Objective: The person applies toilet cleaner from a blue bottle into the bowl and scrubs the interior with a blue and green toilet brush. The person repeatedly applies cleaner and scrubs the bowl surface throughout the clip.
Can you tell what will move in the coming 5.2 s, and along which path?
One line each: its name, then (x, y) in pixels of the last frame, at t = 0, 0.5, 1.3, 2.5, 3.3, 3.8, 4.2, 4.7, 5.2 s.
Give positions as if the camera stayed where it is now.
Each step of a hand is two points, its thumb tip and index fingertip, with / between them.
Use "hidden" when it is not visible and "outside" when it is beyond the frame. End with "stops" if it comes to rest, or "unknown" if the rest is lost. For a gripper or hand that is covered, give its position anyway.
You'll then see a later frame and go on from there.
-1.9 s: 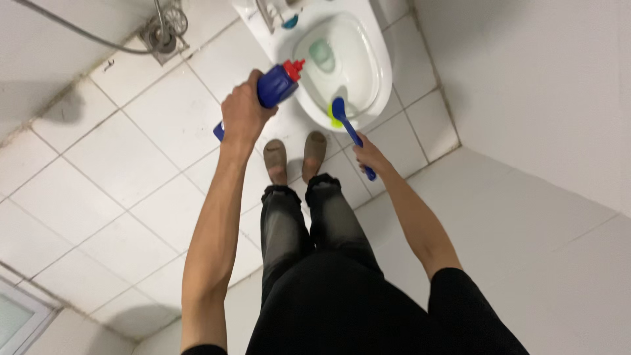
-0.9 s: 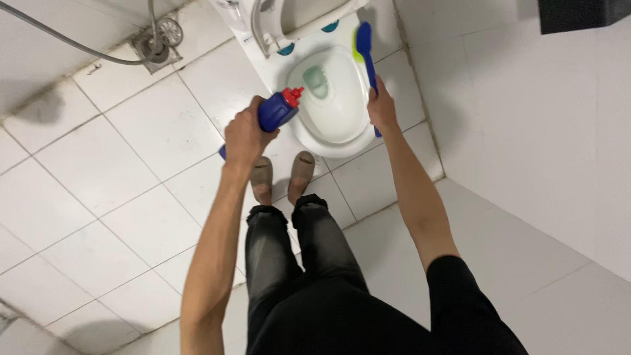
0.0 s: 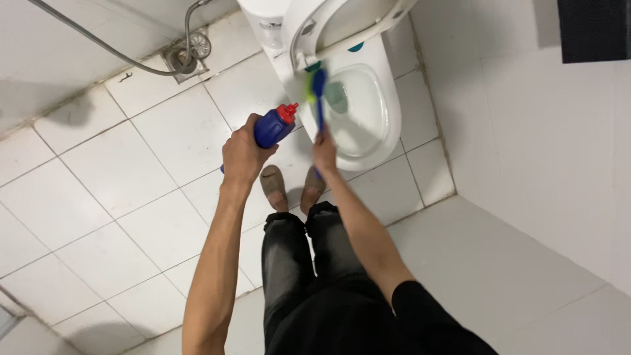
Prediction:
blue cleaner bottle with red cap: (265, 133) (275, 135) (298, 136) (298, 132) (308, 132) (309, 134) (309, 140) (308, 135) (301, 137)
blue toilet brush with green bristles: (320, 116) (326, 120) (322, 149) (357, 179) (329, 147) (341, 161) (370, 191) (354, 176) (328, 135)
left hand: (279, 148)/(265, 121) (284, 148)/(275, 123) (305, 151)/(296, 124) (308, 151)/(296, 125) (313, 150)/(306, 122) (314, 150)/(307, 125) (316, 154)/(308, 127) (314, 151)/(306, 124) (306, 153)/(295, 127)
right hand: (324, 127)/(329, 117) (328, 129)/(333, 119) (321, 155)/(324, 144) (359, 187)/(358, 177) (331, 162)/(332, 149) (343, 173)/(343, 160) (370, 195)/(370, 184) (356, 186)/(357, 170) (331, 154)/(335, 139)

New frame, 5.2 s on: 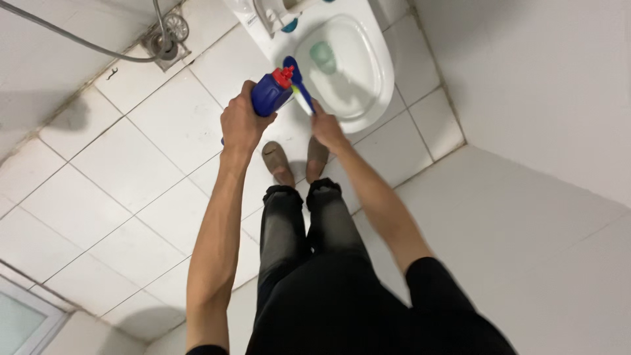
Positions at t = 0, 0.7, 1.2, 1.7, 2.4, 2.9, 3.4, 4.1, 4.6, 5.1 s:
blue cleaner bottle with red cap: (264, 100) (254, 94) (254, 97) (252, 101) (250, 104) (246, 105) (250, 114) (245, 128) (252, 138) (248, 143)
blue toilet brush with green bristles: (308, 100) (324, 117) (321, 127) (322, 131) (297, 104) (318, 131) (350, 140) (340, 135) (303, 106) (303, 102)
left hand: (273, 116)/(255, 91) (269, 114)/(248, 90) (268, 113)/(248, 90) (263, 116)/(243, 94) (263, 119)/(242, 98) (261, 121)/(238, 101) (264, 126)/(240, 107) (262, 137)/(236, 125) (269, 140)/(244, 135) (264, 144)/(239, 137)
right hand: (314, 119)/(316, 103) (325, 129)/(325, 113) (324, 145)/(326, 127) (328, 148)/(329, 129) (304, 124)/(305, 106) (323, 149)/(325, 130) (351, 155)/(350, 136) (347, 149)/(346, 133) (309, 120)/(309, 105) (310, 118)/(310, 100)

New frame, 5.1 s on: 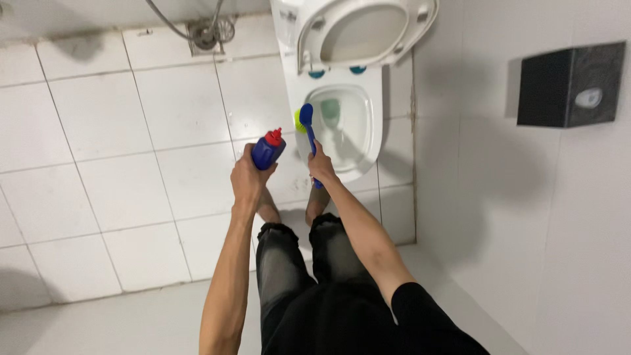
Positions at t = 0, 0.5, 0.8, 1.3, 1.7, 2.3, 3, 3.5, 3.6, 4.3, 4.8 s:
blue cleaner bottle with red cap: (263, 155) (265, 147) (268, 150) (271, 148) (271, 146) stops
blue toilet brush with green bristles: (312, 141) (313, 159) (322, 172) (312, 143) (314, 146) (314, 131) (314, 129) (313, 128) (316, 133) (319, 174) (314, 153)
left hand: (277, 162)/(257, 145) (280, 157)/(261, 141) (282, 159)/(264, 141) (283, 159)/(265, 141) (284, 157)/(267, 140) (284, 158)/(266, 139) (284, 154)/(266, 134) (282, 154)/(265, 134) (283, 154)/(266, 134) (287, 152)/(271, 131) (287, 154)/(272, 136)
right hand: (312, 156)/(317, 142) (313, 173)/(317, 156) (320, 181)/(324, 165) (312, 160)/(318, 144) (312, 159)/(318, 144) (314, 150)/(320, 133) (311, 150)/(319, 135) (310, 146)/(318, 134) (313, 153)/(321, 139) (317, 184)/(324, 170) (313, 167)/(320, 153)

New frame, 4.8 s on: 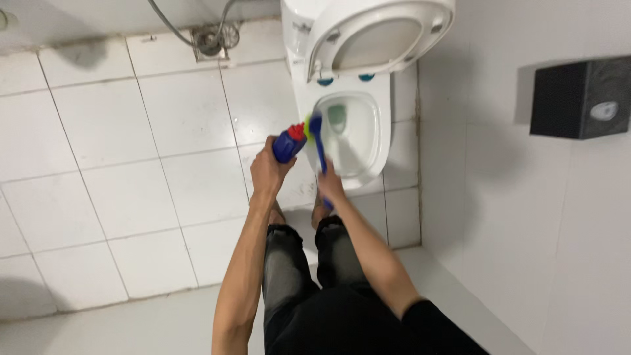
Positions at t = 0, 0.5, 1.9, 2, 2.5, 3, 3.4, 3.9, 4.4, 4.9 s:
blue toilet brush with green bristles: (321, 156) (321, 136) (324, 165) (331, 192) (323, 162) (324, 135) (329, 174) (330, 191) (330, 186) (321, 150)
right hand: (320, 170)/(327, 156) (319, 148)/(326, 137) (323, 176)/(330, 162) (327, 201)/(333, 185) (322, 176)/(329, 159) (320, 150)/(327, 138) (327, 184)/(334, 169) (325, 203)/(333, 187) (327, 193)/(334, 177) (320, 168)/(327, 153)

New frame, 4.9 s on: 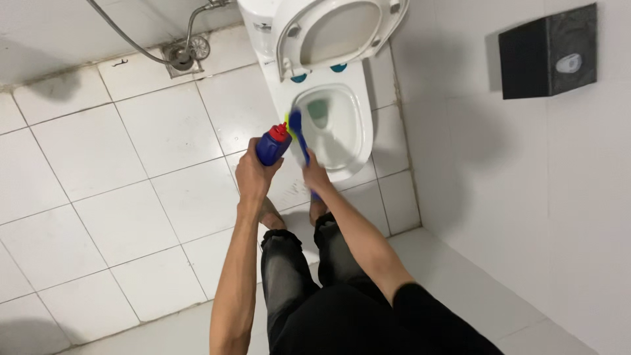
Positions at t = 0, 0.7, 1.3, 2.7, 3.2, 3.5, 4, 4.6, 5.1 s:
blue cleaner bottle with red cap: (268, 149) (269, 155) (266, 149) (287, 143) (285, 140) (289, 151) (294, 149) (292, 147) (286, 146)
blue toilet brush with green bristles: (304, 149) (319, 173) (316, 174) (371, 169) (367, 166) (364, 115) (366, 117) (365, 120) (334, 120)
left hand: (284, 161)/(265, 143) (284, 164)/(264, 146) (281, 157)/(261, 139) (300, 154)/(284, 134) (298, 155)/(282, 134) (300, 157)/(283, 138) (303, 161)/(290, 140) (305, 160)/(289, 139) (299, 158)/(284, 136)
right hand: (306, 166)/(311, 151) (319, 184)/(325, 169) (313, 181)/(318, 166) (377, 188)/(373, 175) (376, 180)/(369, 165) (378, 138)/(370, 118) (372, 144)/(374, 126) (363, 138)/(370, 120) (327, 133)/(337, 122)

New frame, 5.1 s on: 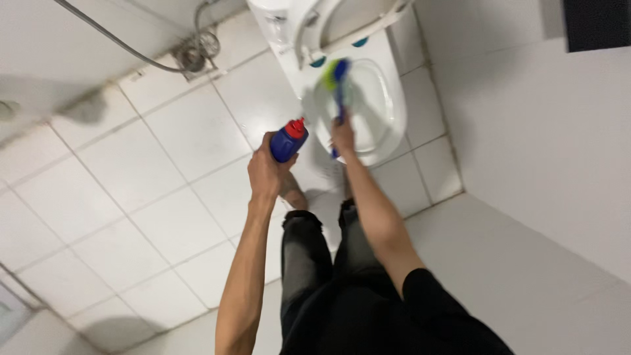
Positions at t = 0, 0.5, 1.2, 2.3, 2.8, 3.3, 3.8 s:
blue cleaner bottle with red cap: (283, 146) (286, 144) (296, 144) (304, 144) (302, 146) (298, 141) (302, 138)
blue toilet brush with green bristles: (340, 103) (351, 98) (344, 108) (347, 155) (347, 154) (331, 131) (374, 164)
left hand: (298, 156)/(279, 136) (300, 157)/(286, 135) (309, 156)/(295, 135) (317, 155)/(302, 131) (315, 154)/(300, 133) (310, 157)/(294, 134) (317, 153)/(299, 132)
right hand: (335, 118)/(344, 105) (346, 114)/(357, 103) (338, 124)/(348, 111) (344, 165)/(352, 145) (348, 169)/(353, 150) (336, 159)/(338, 141) (383, 174)/(381, 160)

